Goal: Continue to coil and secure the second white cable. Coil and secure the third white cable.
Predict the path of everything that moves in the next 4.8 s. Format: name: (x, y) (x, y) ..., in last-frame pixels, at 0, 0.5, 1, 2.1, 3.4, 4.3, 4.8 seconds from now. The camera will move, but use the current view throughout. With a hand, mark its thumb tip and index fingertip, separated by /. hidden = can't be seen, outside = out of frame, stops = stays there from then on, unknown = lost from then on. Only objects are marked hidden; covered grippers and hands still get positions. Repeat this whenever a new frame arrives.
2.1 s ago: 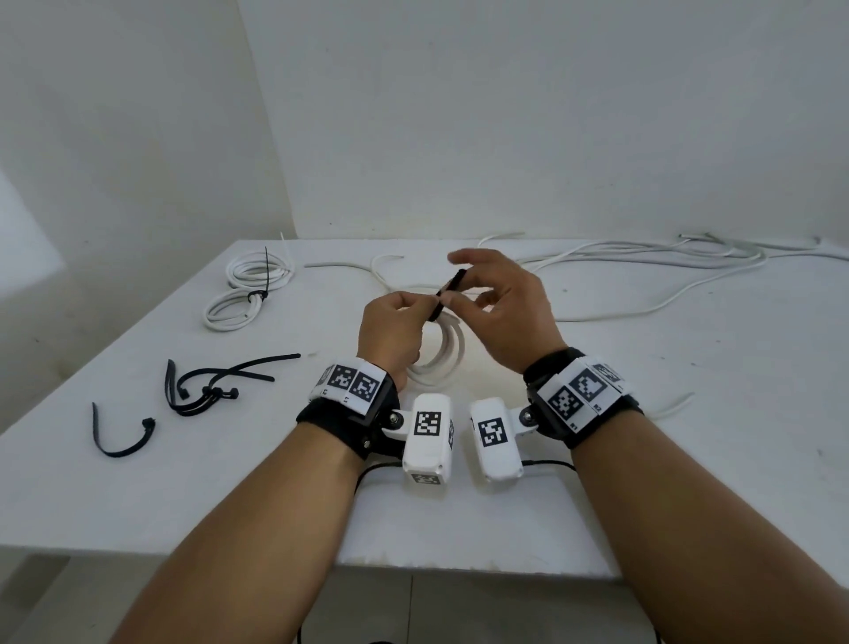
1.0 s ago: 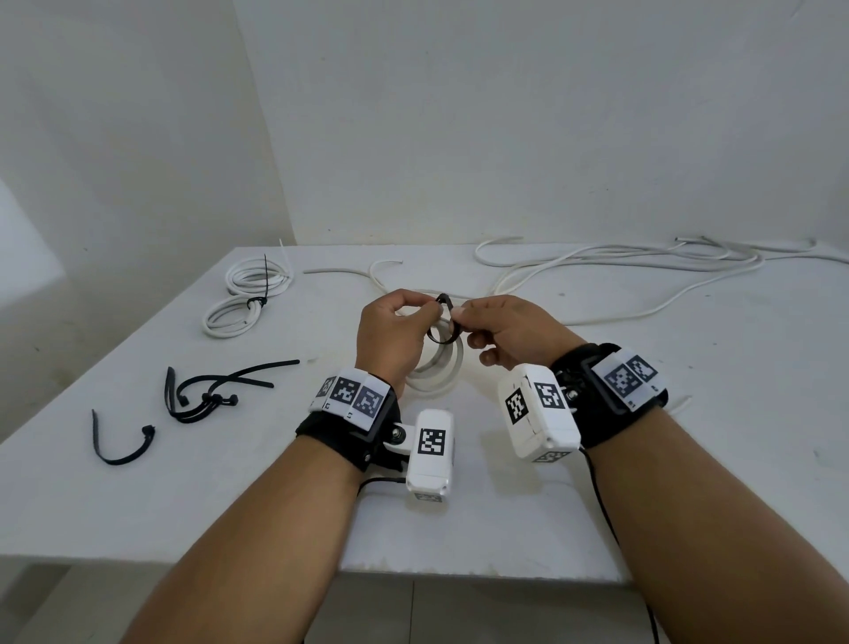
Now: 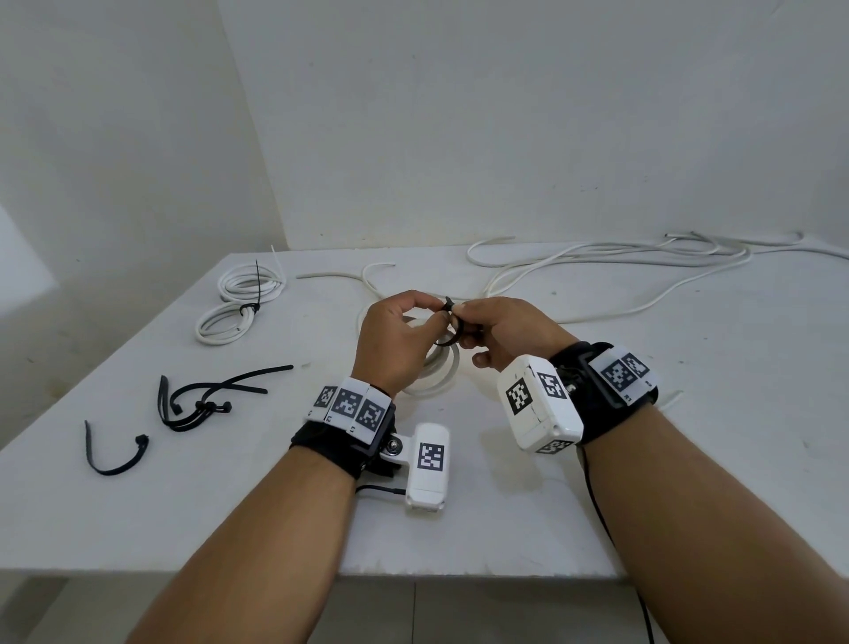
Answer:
white cable (second): (435, 361) (435, 364) (458, 364) (400, 317) hidden hidden (274, 321)
black zip tie: (451, 323) (445, 316) (476, 315) (393, 266) hidden hidden (306, 304)
white cable (third): (462, 299) (462, 299) (462, 299) (462, 299) (462, 299) (491, 285) (457, 317)
left hand: (441, 313)/(446, 311) (440, 308)/(444, 310) (455, 307)/(454, 327) (388, 275)/(399, 286) (349, 278)/(352, 279) (404, 258)/(394, 274) (449, 279)/(424, 318)
right hand: (454, 311)/(450, 325) (447, 302)/(450, 320) (487, 273)/(493, 291) (428, 318)/(432, 336) (408, 388)/(456, 326) (411, 386)/(451, 333) (461, 294)/(465, 302)

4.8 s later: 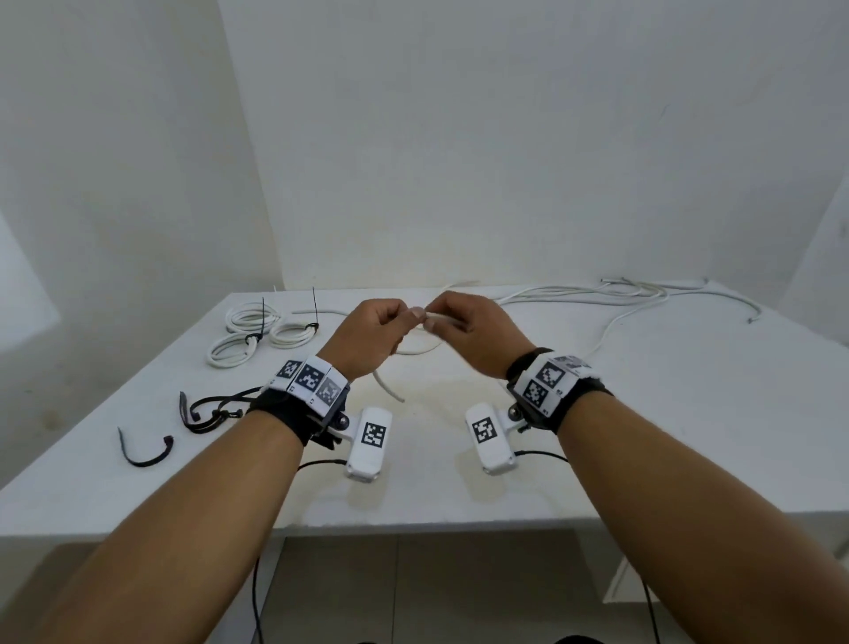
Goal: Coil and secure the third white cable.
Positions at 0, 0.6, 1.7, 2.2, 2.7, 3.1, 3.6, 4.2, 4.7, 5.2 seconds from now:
white cable (third): (422, 332) (472, 355) (452, 342) (454, 319) (416, 356) (437, 352) (448, 318) (386, 375) (411, 352) (426, 304)
left hand: (418, 308)/(400, 336) (434, 316)/(437, 345) (428, 326)/(411, 370) (412, 274)/(406, 314) (416, 295)/(409, 329) (437, 334)/(423, 375) (419, 303)/(405, 346) (383, 286)/(384, 323) (413, 330)/(396, 376) (400, 275)/(382, 329)
right hand: (427, 319)/(430, 325) (467, 313)/(465, 335) (443, 323)/(448, 325) (462, 318)/(467, 336) (407, 376)/(421, 387) (441, 350)/(455, 345) (469, 311)/(476, 330) (402, 395)/(396, 398) (421, 347)/(429, 348) (450, 293)/(445, 313)

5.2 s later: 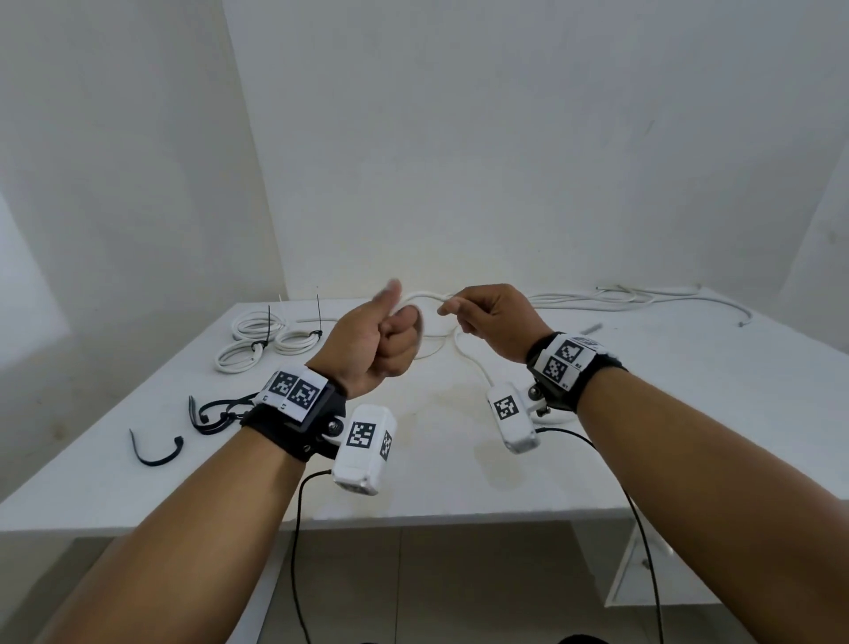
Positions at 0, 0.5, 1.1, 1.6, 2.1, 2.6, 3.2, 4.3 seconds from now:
white cable (third): (424, 305) (393, 335) (404, 340) (401, 340) (392, 352) (254, 380) (153, 431) (428, 366)
black zip tie: (245, 398) (245, 398) (245, 398) (245, 398) (245, 398) (239, 399) (234, 399) (428, 325)
left hand: (400, 278)/(383, 329) (388, 271)/(398, 302) (408, 296)/(399, 354) (396, 292)/(377, 340) (376, 298)/(396, 321) (241, 336)/(215, 353) (138, 392)/(102, 412) (427, 333)/(407, 340)
right hand: (448, 296)/(443, 316) (405, 361)/(411, 373) (421, 325)/(421, 323) (423, 322)/(405, 283) (415, 329)/(387, 295) (266, 364)/(258, 328) (257, 393)/(239, 399) (433, 353)/(426, 353)

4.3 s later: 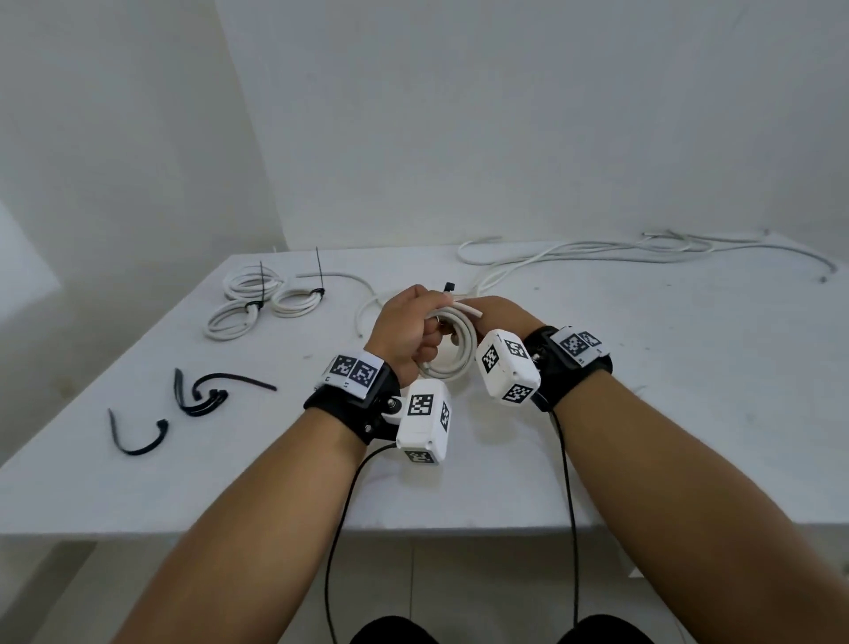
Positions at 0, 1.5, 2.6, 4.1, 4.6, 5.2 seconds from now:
white cable (third): (448, 341) (406, 329) (430, 349) (430, 343) (418, 324) (445, 348)
black zip tie: (448, 289) (409, 324) (439, 318) (445, 319) (433, 309) (460, 312)
left hand: (447, 300)/(423, 309) (394, 291)/(403, 294) (425, 299)/(440, 306) (438, 298)/(449, 300) (425, 291)/(435, 296) (450, 307)/(462, 317)
right hand: (453, 322)/(445, 321) (429, 349)/(415, 335) (456, 285)/(450, 278) (450, 297)/(447, 295) (434, 307)/(446, 303) (470, 283)/(470, 292)

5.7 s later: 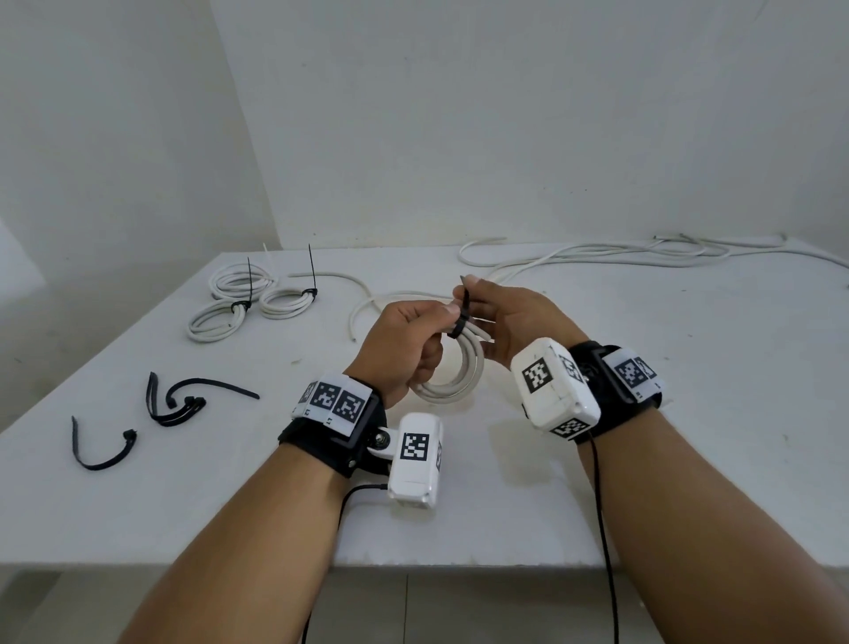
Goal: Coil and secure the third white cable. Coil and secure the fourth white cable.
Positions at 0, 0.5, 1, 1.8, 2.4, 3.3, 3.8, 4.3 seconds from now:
white cable (third): (451, 363) (451, 360) (406, 322) (279, 327) hidden hidden hidden hidden
black zip tie: (462, 313) (473, 305) (398, 277) (297, 312) hidden hidden hidden hidden
white cable (fourth): hidden hidden (481, 303) (481, 303) (481, 303) (457, 279) (408, 293) (406, 313)
left hand: (448, 309)/(439, 333) (473, 336)/(462, 332) (391, 279)/(393, 286) (281, 338)/(275, 317) (319, 305)/(306, 318) (315, 230)/(310, 242) (356, 227)/(335, 268) (339, 181)/(348, 225)
right hand: (464, 282)/(454, 299) (474, 289)/(468, 301) (427, 341)/(435, 331) (408, 389)/(443, 332) (407, 390)/(442, 333) (407, 372)/(439, 348) (421, 254)/(401, 260) (409, 305)/(422, 325)

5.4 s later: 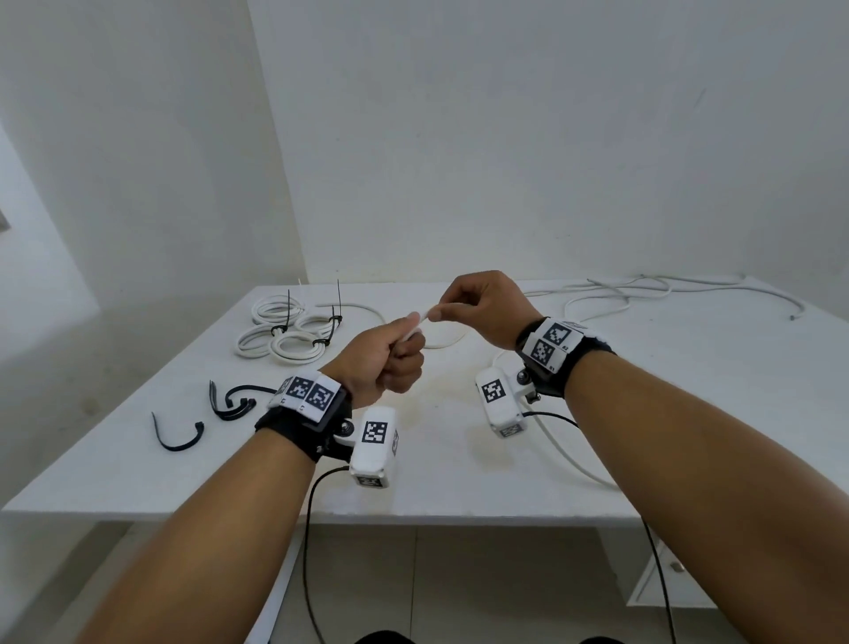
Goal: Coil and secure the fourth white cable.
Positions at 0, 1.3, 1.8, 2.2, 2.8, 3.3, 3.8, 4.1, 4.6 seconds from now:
white cable (fourth): (427, 321) (429, 343) (449, 329) (444, 331) (443, 309) (419, 296) (452, 328) (456, 293) (460, 261)
left hand: (417, 312)/(398, 351) (389, 255)/(398, 281) (443, 312)/(432, 341) (443, 310)/(416, 330) (408, 226)/(414, 245) (437, 272)/(431, 295) (455, 331)/(420, 343) (428, 291)/(405, 317) (422, 270)/(408, 299)
right hand: (427, 312)/(444, 317) (447, 342)/(437, 352) (443, 331)/(452, 338) (459, 314)/(460, 332) (461, 325)/(451, 346) (447, 332)/(442, 339) (473, 344)/(490, 336) (483, 327)/(492, 333) (461, 329)/(477, 336)

